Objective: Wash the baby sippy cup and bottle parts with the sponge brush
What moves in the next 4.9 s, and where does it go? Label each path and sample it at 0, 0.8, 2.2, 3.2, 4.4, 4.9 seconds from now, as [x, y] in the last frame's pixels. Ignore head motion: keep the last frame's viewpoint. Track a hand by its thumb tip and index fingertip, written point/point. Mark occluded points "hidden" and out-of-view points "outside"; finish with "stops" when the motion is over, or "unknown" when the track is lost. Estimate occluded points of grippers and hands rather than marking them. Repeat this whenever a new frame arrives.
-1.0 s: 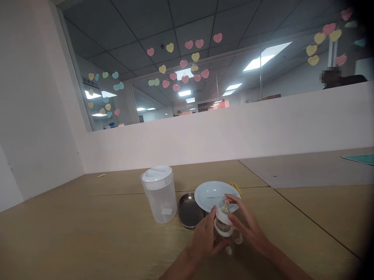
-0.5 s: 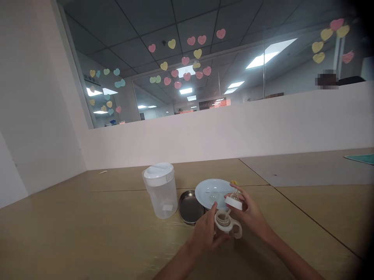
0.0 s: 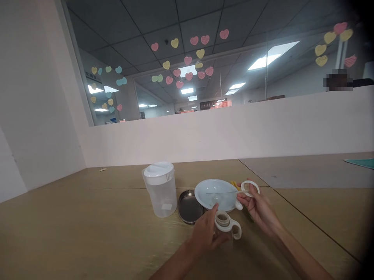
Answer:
white bottle collar ring: [250, 188] [243, 195] [229, 199] [218, 225] [223, 206] [220, 189]
clear silicone bottle nipple: hidden hidden [230, 198] [225, 225] [229, 205] [226, 184]
left hand: [229, 240]/[217, 205] [229, 239]/[221, 207] [231, 239]/[222, 207] [216, 236]/[217, 213] [236, 219]/[229, 198] [229, 196]/[227, 177]
right hand: [247, 185]/[246, 179] [236, 192]/[243, 184] [227, 202]/[229, 195] [225, 230]/[217, 220] unknown

